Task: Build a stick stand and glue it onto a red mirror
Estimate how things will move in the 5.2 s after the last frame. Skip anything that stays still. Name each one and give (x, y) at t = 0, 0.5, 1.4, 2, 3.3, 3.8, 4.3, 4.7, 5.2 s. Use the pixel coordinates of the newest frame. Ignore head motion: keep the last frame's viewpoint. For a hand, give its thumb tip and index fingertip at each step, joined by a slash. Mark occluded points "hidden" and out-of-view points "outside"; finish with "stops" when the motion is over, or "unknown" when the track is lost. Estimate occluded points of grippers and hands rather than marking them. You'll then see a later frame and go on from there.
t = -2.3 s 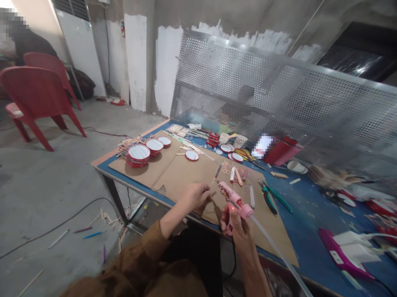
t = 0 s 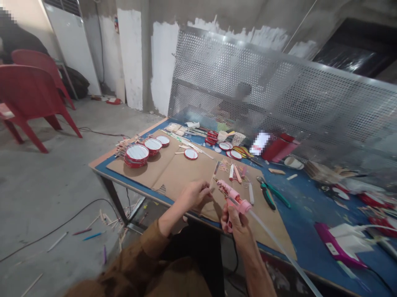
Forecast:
pink hot glue gun: (234, 200) (234, 202) (232, 208) (230, 212) (238, 202) (237, 201) (238, 200) (240, 204) (232, 206)

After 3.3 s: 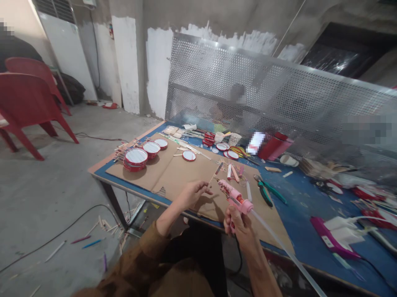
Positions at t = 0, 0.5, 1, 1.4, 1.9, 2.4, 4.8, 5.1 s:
pink hot glue gun: (236, 200) (235, 199) (236, 198) (237, 202) (231, 204) (229, 210) hidden (309, 230)
wooden stick stand piece: (212, 179) (212, 179) (212, 178) (212, 179) (211, 179) (211, 179) (211, 186) (213, 191)
left hand: (207, 187)/(211, 189) (208, 187)/(211, 190) (207, 187)/(211, 189) (207, 187)/(210, 189) (206, 187)/(210, 190) (206, 187)/(209, 190) (207, 189)/(204, 197) (205, 195)/(206, 201)
right hand: (230, 205)/(227, 218) (228, 205)/(227, 219) (229, 204)/(227, 218) (229, 207)/(227, 222) (223, 209)/(224, 225) (223, 215)/(222, 234) unknown

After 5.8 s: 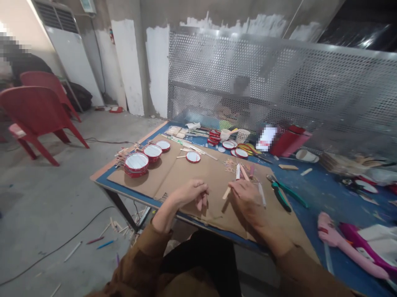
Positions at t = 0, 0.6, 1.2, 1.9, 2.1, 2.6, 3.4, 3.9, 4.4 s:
wooden stick stand piece: (227, 192) (223, 189) (216, 198) (212, 197) stops
small round red mirror: (193, 157) (193, 157) (193, 157) (193, 157) (193, 157) (193, 157) (193, 157) (191, 157) (230, 188)
left hand: (212, 185)/(208, 194) (205, 181)/(204, 186) (204, 185)/(204, 189) (204, 190)/(203, 196) (203, 187)/(199, 193) (194, 178)/(195, 189) (196, 185)/(199, 180) (201, 194)/(205, 196) (203, 194)/(208, 196)
right hand: (233, 187)/(228, 185) (230, 187)/(223, 179) (233, 182)/(232, 181) (233, 192)/(234, 195) (228, 187)/(234, 203) (200, 178)/(205, 192) (200, 164)/(203, 165) (190, 162)/(191, 152) (227, 193)/(229, 174)

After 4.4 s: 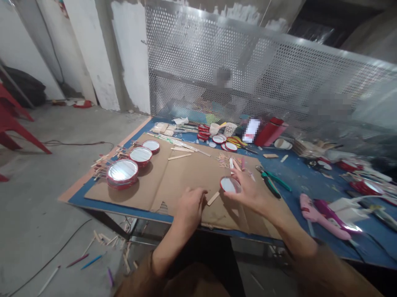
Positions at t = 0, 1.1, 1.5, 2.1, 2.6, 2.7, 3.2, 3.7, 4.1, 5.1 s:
wooden stick stand piece: (213, 198) (218, 209) (218, 209) hidden hidden hidden hidden hidden hidden hidden
small round red mirror: (229, 186) (227, 199) (235, 198) (225, 212) (222, 208) (223, 208) (220, 209) (223, 212) stops
left hand: (202, 196)/(208, 196) (210, 201)/(216, 192) (211, 199)/(215, 191) (209, 197)/(213, 191) (224, 226)/(219, 195) (223, 226)/(219, 194) (218, 222)/(214, 194) (221, 227)/(217, 196) (221, 222)/(220, 196) (220, 224)/(221, 196)
right hand: (226, 190)/(225, 170) (227, 207)/(225, 183) (232, 206)/(232, 183) (226, 222)/(223, 191) (219, 220)/(220, 188) (220, 220)/(221, 188) (216, 223)/(220, 191) (220, 228)/(225, 191) (222, 225)/(227, 190) (222, 223)/(229, 194)

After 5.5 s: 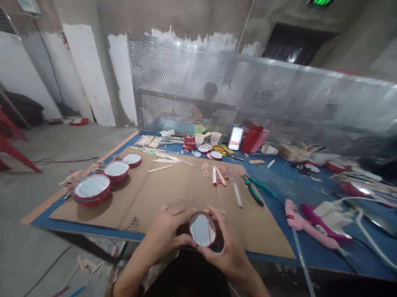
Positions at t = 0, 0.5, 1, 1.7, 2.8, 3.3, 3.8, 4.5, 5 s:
small round red mirror: (203, 229) (199, 228) (196, 224) (197, 225) (194, 225) (192, 223) (190, 220) (191, 203) (192, 213)
left hand: (198, 246)/(199, 212) (198, 247)/(197, 212) (197, 239)/(199, 210) (197, 240)/(200, 212) (186, 232)/(192, 212) (188, 236)/(193, 214) unknown
right hand: (201, 241)/(208, 208) (200, 240)/(205, 205) (197, 236)/(201, 203) (195, 238)/(200, 204) (188, 239)/(190, 214) (186, 245)/(192, 213) (185, 239)/(191, 209) (185, 219)/(190, 195) (186, 232)/(191, 203)

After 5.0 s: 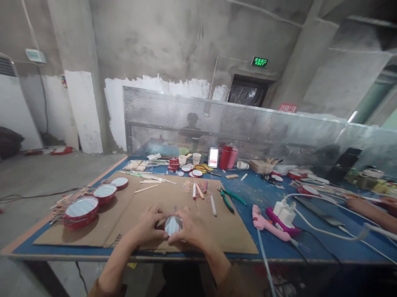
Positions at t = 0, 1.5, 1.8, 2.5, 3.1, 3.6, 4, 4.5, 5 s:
short thin wooden stick: hidden hidden hidden hidden hidden hidden hidden (159, 187) (160, 214)
left hand: (168, 237)/(173, 216) (156, 209)/(145, 223) (157, 212)/(147, 225) (153, 217)/(158, 218) (158, 214)/(162, 214) (158, 214)/(160, 217) (158, 214)/(160, 216) (151, 207)/(149, 201) (159, 213)/(158, 217)
right hand: (167, 244)/(173, 218) (190, 172)/(190, 179) (197, 175)/(197, 180) (190, 182)/(190, 185) (176, 184)/(174, 186) (155, 184)/(157, 179) unknown

